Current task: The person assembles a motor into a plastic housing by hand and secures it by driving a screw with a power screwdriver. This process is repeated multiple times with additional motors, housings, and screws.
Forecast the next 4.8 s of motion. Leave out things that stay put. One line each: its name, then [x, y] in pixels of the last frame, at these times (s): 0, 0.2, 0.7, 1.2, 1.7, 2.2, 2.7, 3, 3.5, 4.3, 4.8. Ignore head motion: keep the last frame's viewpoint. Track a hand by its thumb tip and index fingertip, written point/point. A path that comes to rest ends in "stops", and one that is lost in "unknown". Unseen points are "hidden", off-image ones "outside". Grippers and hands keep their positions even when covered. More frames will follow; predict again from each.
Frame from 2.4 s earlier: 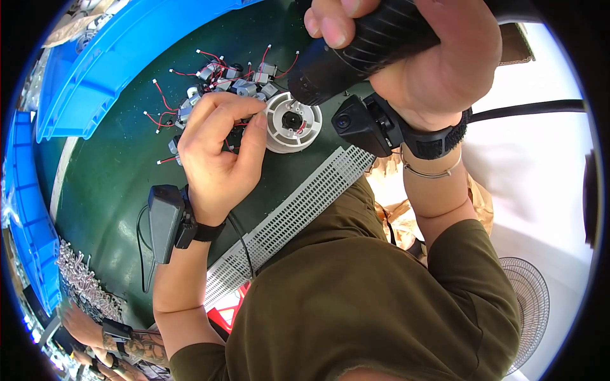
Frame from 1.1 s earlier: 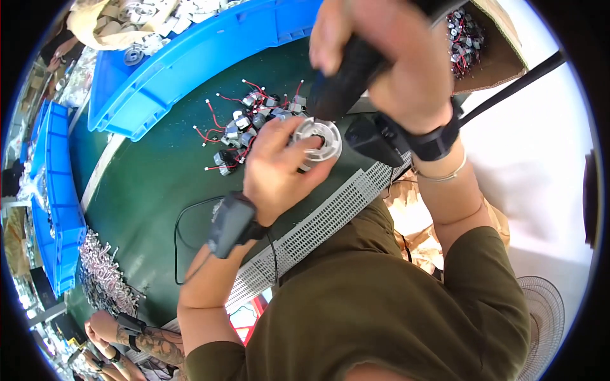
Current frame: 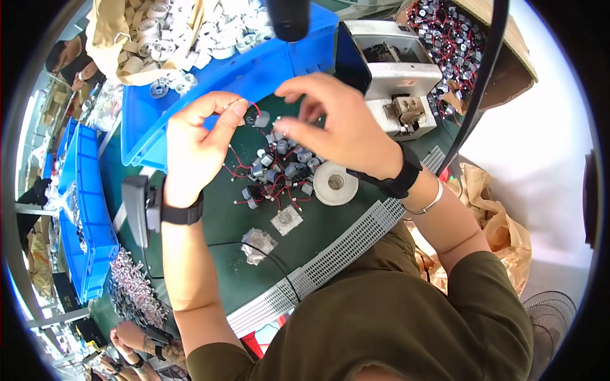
black power screwdriver: [289, 17] [289, 17] [289, 17] [289, 17] [289, 17] [289, 17] [233, 47] [433, 70] [449, 92] [438, 117] [402, 113]
round white plastic housing: hidden hidden hidden [233, 145] [332, 183] [332, 178] [340, 176] [333, 179] [323, 186] [334, 181] [339, 179]
small motor with red wires: [261, 119] [267, 130] [321, 143] [352, 141] [350, 165] [334, 178] [340, 177] [333, 180] [324, 184] [333, 181] [337, 179]
small silver screw: hidden hidden hidden hidden hidden hidden hidden hidden hidden [381, 154] [338, 171]
left hand: [246, 110]/[246, 109] [262, 116]/[260, 113] [180, 39]/[175, 24] [229, 154]/[226, 117] [340, 202]/[323, 169] [342, 199]/[322, 158] [342, 198]/[340, 179] [335, 199]/[332, 181] [326, 204]/[325, 183] [336, 199]/[332, 180] [342, 199]/[337, 179]
right hand: [283, 131]/[280, 93] [276, 143]/[260, 125] [320, 162]/[307, 129] [356, 157]/[349, 125] [359, 173]/[351, 152] [354, 183]/[342, 182] outside [439, 12]/outside [433, 78]/[439, 34] [413, 95]/[401, 46] [344, 117]/[346, 99]

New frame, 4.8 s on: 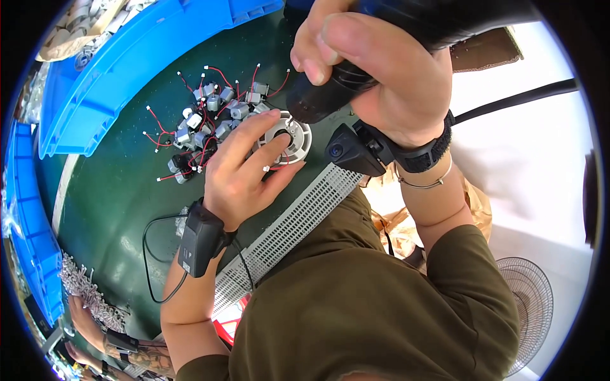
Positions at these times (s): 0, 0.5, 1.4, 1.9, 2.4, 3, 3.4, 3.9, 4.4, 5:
black power screwdriver: [381, 52] [380, 63] [371, 60] [360, 49] [372, 13] outside hidden hidden hidden hidden
round white plastic housing: [285, 139] [287, 139] [287, 138] [290, 141] [217, 131] [92, 222] stops
round white plastic housing: hidden hidden hidden hidden hidden hidden hidden hidden [151, 122] [282, 145]
small motor with red wires: [283, 138] [285, 138] [286, 137] [287, 140] [214, 134] [91, 225] stops
small motor with red wires: hidden hidden hidden hidden hidden hidden [195, 110] [251, 101] [324, 80] [288, 140]
left hand: [290, 163]/[283, 139] [293, 163]/[284, 139] [287, 162]/[285, 139] [290, 165]/[286, 141] [232, 156]/[209, 132] [170, 110]/[169, 118] [192, 98]/[195, 92] unknown
right hand: [302, 43]/[307, 17] [309, 50]/[306, 12] [308, 22]/outside [283, 92]/[295, 87] unknown

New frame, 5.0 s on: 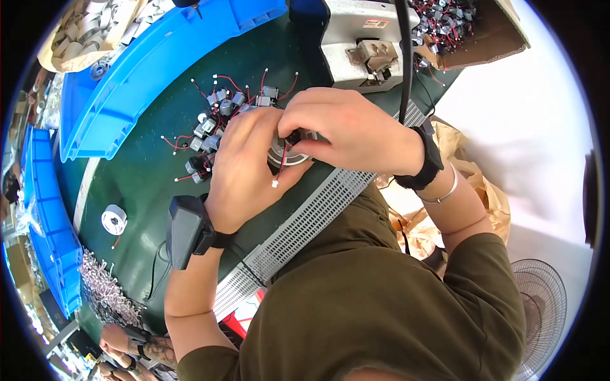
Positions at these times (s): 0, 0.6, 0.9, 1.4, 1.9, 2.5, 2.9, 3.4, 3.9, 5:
black power screwdriver: [187, 3] [170, 5] outside [424, 41] [432, 54] [362, 52] [361, 58] [371, 54] [355, 15] [153, 9]
round white plastic housing: [289, 144] [293, 141] [287, 139] [277, 146] [277, 147] [288, 139] [290, 139] [288, 140] [131, 163] [111, 201]
small motor with red wires: [293, 139] [291, 141] [287, 138] [279, 143] [278, 145] [285, 139] [286, 139] [282, 137] [131, 163] [91, 197]
small silver screw: hidden hidden hidden hidden [390, 77] [279, 128] [279, 129] hidden hidden hidden
left hand: [298, 160]/[285, 118] [304, 165]/[295, 141] [297, 164]/[287, 138] [291, 171]/[278, 142] [291, 172]/[275, 143] [301, 165]/[287, 142] [303, 163]/[288, 141] [305, 165]/[289, 141] [136, 173]/[122, 168] [99, 52]/[103, 49]

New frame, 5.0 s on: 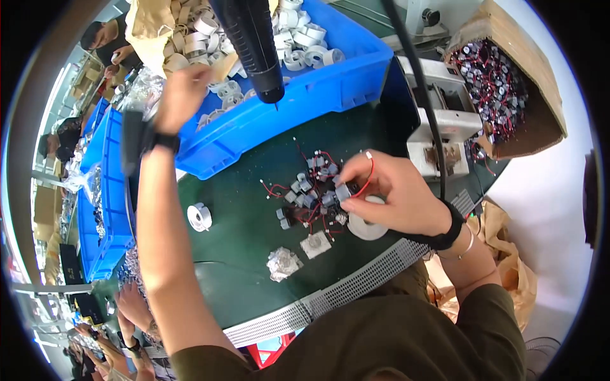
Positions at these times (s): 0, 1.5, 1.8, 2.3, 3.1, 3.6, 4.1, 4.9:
black power screwdriver: [250, 43] [250, 43] [250, 43] [407, 95] [480, 142] [487, 154] [454, 160] [466, 173]
small motor with red wires: [344, 192] [369, 218] [370, 217] [369, 214] [359, 219] [362, 218] [371, 216] [373, 218]
small silver screw: hidden hidden hidden hidden hidden [446, 191] [387, 218] [378, 223]
left hand: [210, 80]/[213, 79] [373, 234]/[365, 194] [368, 244]/[358, 201] [366, 235]/[368, 214] [353, 238]/[361, 215] [357, 236]/[362, 217] [368, 235]/[370, 218] [362, 234]/[364, 211]
right hand: [347, 207]/[342, 183] [376, 226]/[372, 216] [386, 195]/[381, 165] [479, 67]/[447, 27] [494, 130]/[505, 98] [484, 151]/[491, 110] [464, 117]/[411, 120] [460, 189]/[431, 76]

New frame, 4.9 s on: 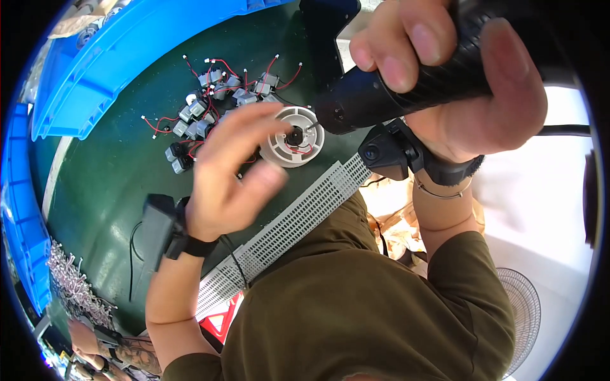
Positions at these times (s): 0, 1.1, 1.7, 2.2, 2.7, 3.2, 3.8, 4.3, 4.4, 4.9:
black power screwdriver: [429, 76] [425, 68] [427, 77] [441, 61] [385, 5] outside stops
round white plastic housing: [295, 135] [294, 137] [301, 137] [299, 136] [78, 179] [70, 213] stops
small motor with red wires: [295, 135] [295, 138] [298, 136] [294, 135] [76, 181] [68, 213] stops
small motor with red wires: hidden hidden hidden hidden hidden hidden [240, 62] [271, 55] [264, 75] [337, 64]
left hand: [282, 160]/[281, 127] [266, 147]/[272, 116] [291, 175]/[292, 141] [297, 169]/[298, 142] [86, 178]/[73, 167] [202, 131]/[195, 133] [160, 116]/[156, 110] unknown
right hand: [507, 40]/outside [475, 86]/outside [432, 12]/outside [441, 46]/outside unknown

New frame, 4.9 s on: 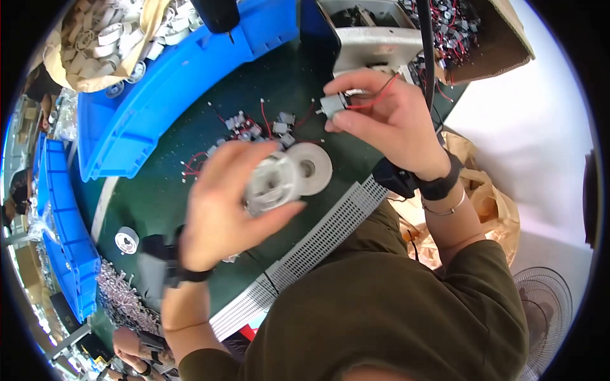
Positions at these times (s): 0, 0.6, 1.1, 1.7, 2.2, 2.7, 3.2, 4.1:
black power screwdriver: [216, 13] [216, 13] [216, 13] [422, 54] [427, 69] [436, 76] [433, 77] [384, 106]
round white plastic housing: [273, 183] [307, 171] [308, 169] [302, 170] [303, 172] stops
small motor with red wires: [333, 105] [313, 168] [308, 169] [300, 170] [300, 172] [302, 171] [304, 170] [305, 175]
left hand: [285, 203]/[275, 147] [319, 188]/[296, 142] [304, 210]/[289, 176] [299, 192]/[298, 172] [292, 195]/[293, 174] [293, 195]/[293, 173] [293, 195]/[293, 173] [314, 186]/[305, 171]
right hand: [338, 121]/[327, 91] [318, 178]/[308, 158] [196, 28]/outside outside [450, 34]/outside [454, 44]/[467, 10] [454, 42]/[468, 8] [339, 72]/[330, 11]

